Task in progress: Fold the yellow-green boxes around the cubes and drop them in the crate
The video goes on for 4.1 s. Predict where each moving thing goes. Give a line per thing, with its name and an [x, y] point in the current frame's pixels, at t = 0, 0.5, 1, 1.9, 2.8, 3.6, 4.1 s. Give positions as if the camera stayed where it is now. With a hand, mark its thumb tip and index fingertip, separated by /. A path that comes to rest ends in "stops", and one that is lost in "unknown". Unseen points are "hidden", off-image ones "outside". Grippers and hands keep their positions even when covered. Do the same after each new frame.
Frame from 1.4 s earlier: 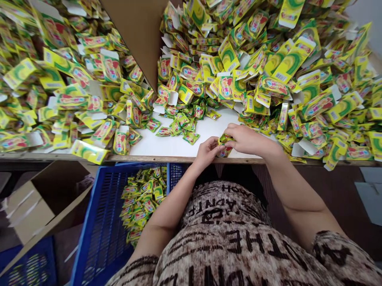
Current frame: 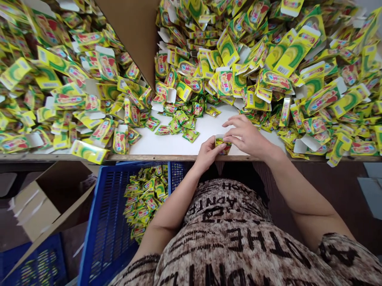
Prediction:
left hand: [227, 145]/[226, 141] [223, 143]/[226, 140] [222, 136]/[221, 134] [223, 136]/[219, 134] [219, 142]/[219, 132] [224, 147]/[222, 140] [223, 145]/[226, 137]
right hand: [223, 140]/[221, 143] [229, 142]/[227, 140] [225, 138]/[223, 133] [223, 135]/[223, 134] [223, 138]/[221, 136] [229, 143]/[223, 141] [245, 123]/[252, 116]

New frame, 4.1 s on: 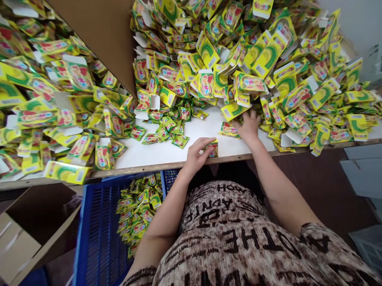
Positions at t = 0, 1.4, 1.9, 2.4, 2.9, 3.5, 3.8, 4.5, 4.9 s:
yellow-green box: hidden hidden [219, 152] [224, 144] stops
bunch of small green packets: hidden [240, 140] [239, 141] [240, 141] [244, 139] [224, 140] hidden hidden hidden
left hand: [214, 148]/[216, 139] [190, 154]/[201, 140] [204, 147]/[211, 139] [228, 133]/[229, 119] unknown
right hand: [234, 123]/[240, 116] [242, 141]/[241, 131] [236, 142]/[239, 137] [239, 140]/[241, 134] [239, 140]/[242, 132] [233, 141]/[224, 138] [226, 141]/[225, 143] [227, 137]/[224, 134] [227, 140]/[227, 137]

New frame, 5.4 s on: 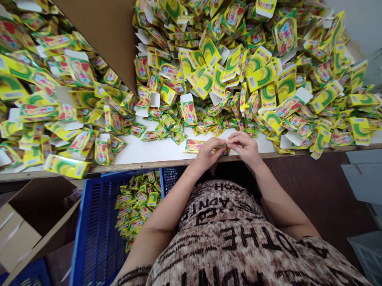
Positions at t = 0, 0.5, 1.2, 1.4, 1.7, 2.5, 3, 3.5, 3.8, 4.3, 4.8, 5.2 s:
yellow-green box: [223, 149] [131, 194] hidden hidden hidden hidden hidden hidden hidden hidden hidden hidden
yellow-green box: [195, 146] [195, 146] [191, 145] [184, 143] [179, 142] [195, 147] [200, 146] [199, 150] [201, 148] [198, 148] [197, 153] [197, 148]
bunch of small green packets: hidden [232, 134] [233, 138] [218, 143] [217, 145] [219, 151] [210, 138] [202, 139] [203, 138] hidden hidden hidden
left hand: [228, 148]/[230, 143] [142, 192]/[135, 190] [194, 151]/[190, 140] [191, 149]/[183, 136] [191, 147]/[179, 132] [203, 147]/[192, 126] [202, 145]/[201, 144] [205, 146]/[204, 143] [205, 145]/[206, 142] [209, 150]/[206, 143] [198, 147]/[203, 139] [195, 138]/[196, 133]
right hand: [229, 139]/[228, 141] [231, 137]/[230, 129] [233, 139]/[236, 138] [219, 147]/[215, 144] [217, 145]/[212, 142] [219, 157]/[216, 154] [209, 138]/[204, 135] [205, 140]/[200, 139] [206, 136]/[203, 138] [201, 148]/[201, 150] [201, 149]/[201, 146] [202, 138]/[199, 137]

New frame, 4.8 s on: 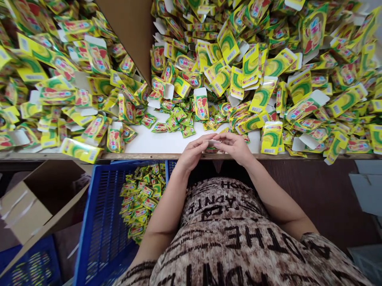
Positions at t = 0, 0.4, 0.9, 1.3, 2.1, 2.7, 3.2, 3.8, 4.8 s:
yellow-green box: [212, 147] [212, 142] [211, 143] [213, 145] [142, 190] hidden hidden hidden hidden
yellow-green box: [201, 104] [201, 104] [201, 104] [201, 104] [201, 104] [202, 101] [222, 134] [221, 141] [220, 142]
bunch of small green packets: hidden hidden hidden hidden [226, 134] [221, 147] [231, 128] hidden hidden
left hand: [211, 142]/[216, 134] [208, 132]/[209, 128] [213, 137]/[211, 133] [213, 143]/[215, 137] [149, 185]/[145, 183] [208, 112]/[198, 99] [222, 145]/[220, 127] [227, 145]/[225, 137] [218, 138]/[217, 132]
right hand: [214, 145]/[213, 141] [216, 133]/[212, 132] [214, 139]/[215, 134] [221, 140]/[216, 138] [227, 134]/[225, 128] [221, 148]/[221, 145] [229, 130]/[226, 128] [219, 144]/[219, 144] [226, 136]/[220, 129]

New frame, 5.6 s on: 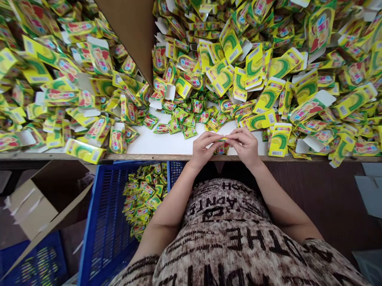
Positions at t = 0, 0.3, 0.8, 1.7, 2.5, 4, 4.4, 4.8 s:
yellow-green box: [221, 146] [222, 146] [150, 192] hidden hidden hidden hidden hidden
yellow-green box: hidden hidden hidden hidden hidden [249, 123] [229, 140] [223, 144]
bunch of small green packets: hidden hidden hidden [214, 124] hidden [256, 144] [258, 127] [230, 137]
left hand: [223, 144]/[224, 138] [225, 145]/[228, 140] [156, 187]/[153, 184] [206, 132]/[209, 128] [214, 133]/[208, 133] [249, 134]/[262, 133] [233, 147]/[230, 140] [230, 147]/[227, 142]
right hand: [227, 139]/[225, 138] [228, 137]/[226, 140] [224, 135]/[220, 129] [211, 131]/[209, 121] unknown

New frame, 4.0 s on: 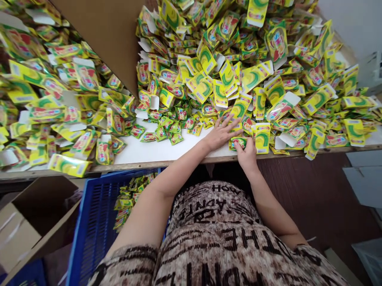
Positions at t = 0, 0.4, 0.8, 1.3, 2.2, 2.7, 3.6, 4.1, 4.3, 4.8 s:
yellow-green box: [229, 126] [212, 143] [206, 146] [202, 145] [203, 147] [202, 146] [201, 148] [201, 149] [203, 149] [194, 148]
bunch of small green packets: [238, 144] [232, 128] [210, 140] [202, 142] [205, 141] hidden hidden hidden hidden hidden
left hand: [231, 136]/[242, 133] [215, 148]/[213, 143] [212, 148]/[210, 145] [208, 149]/[208, 142] [205, 148]/[206, 143] [207, 147]/[207, 143] [199, 139]/[200, 135] [203, 143]/[204, 139] [203, 146]/[204, 141] [188, 146]/[191, 139]
right hand: [235, 142]/[239, 138] [227, 132]/[230, 127] [209, 140]/[206, 139] [209, 138]/[206, 141] [209, 138]/[203, 139] [200, 152]/[201, 149] [204, 139]/[204, 136] [206, 141]/[207, 139] [204, 143]/[206, 141] [244, 139]/[254, 123]

